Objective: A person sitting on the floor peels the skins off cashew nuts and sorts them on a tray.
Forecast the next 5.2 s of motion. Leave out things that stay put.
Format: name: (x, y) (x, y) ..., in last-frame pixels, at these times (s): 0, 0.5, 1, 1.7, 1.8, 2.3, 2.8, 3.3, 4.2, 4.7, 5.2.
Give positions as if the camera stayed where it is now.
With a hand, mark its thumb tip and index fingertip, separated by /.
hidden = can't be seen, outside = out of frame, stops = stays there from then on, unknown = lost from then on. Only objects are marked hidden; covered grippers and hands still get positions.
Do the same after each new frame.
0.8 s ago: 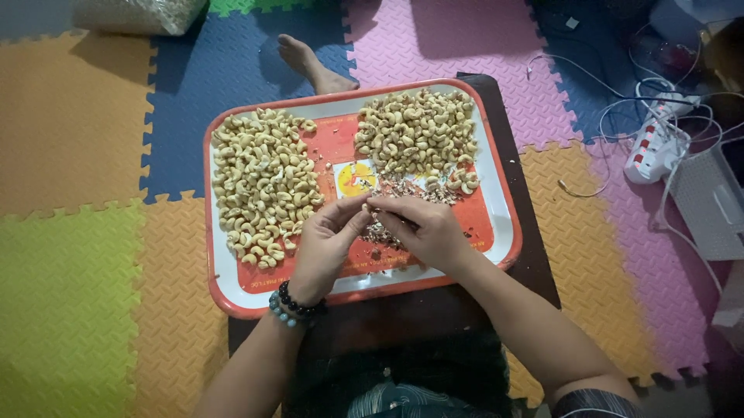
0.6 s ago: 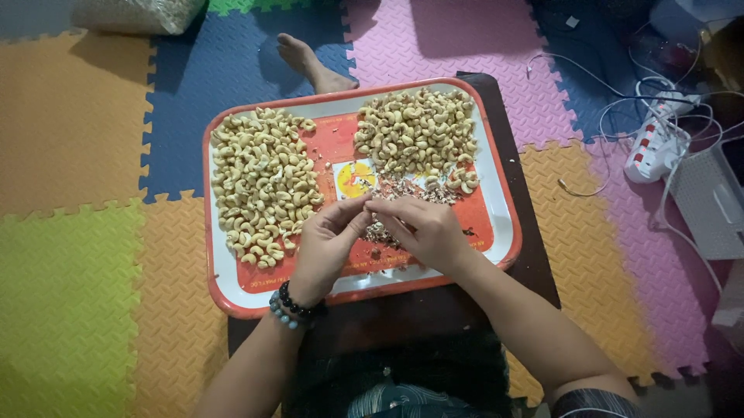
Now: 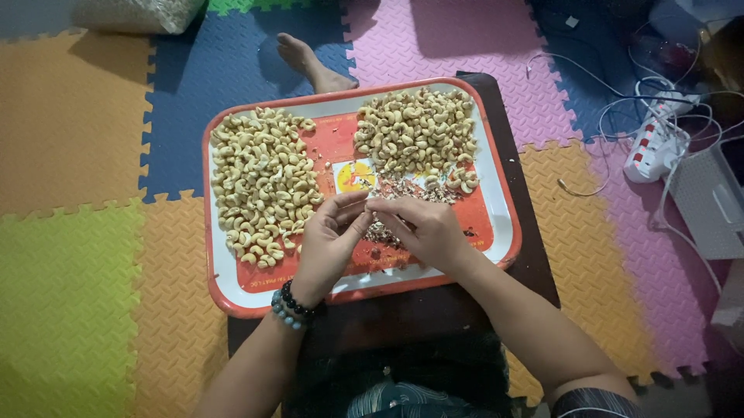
left hand: (372, 215)/(367, 190) (360, 207)/(363, 194) (360, 208)/(365, 198) (360, 208)/(358, 198) (360, 208)/(358, 198) (364, 209)/(360, 201) (364, 211)/(358, 198) (363, 210)/(355, 195) (360, 208)/(355, 198) (360, 207)/(357, 191) (371, 215)/(362, 192)

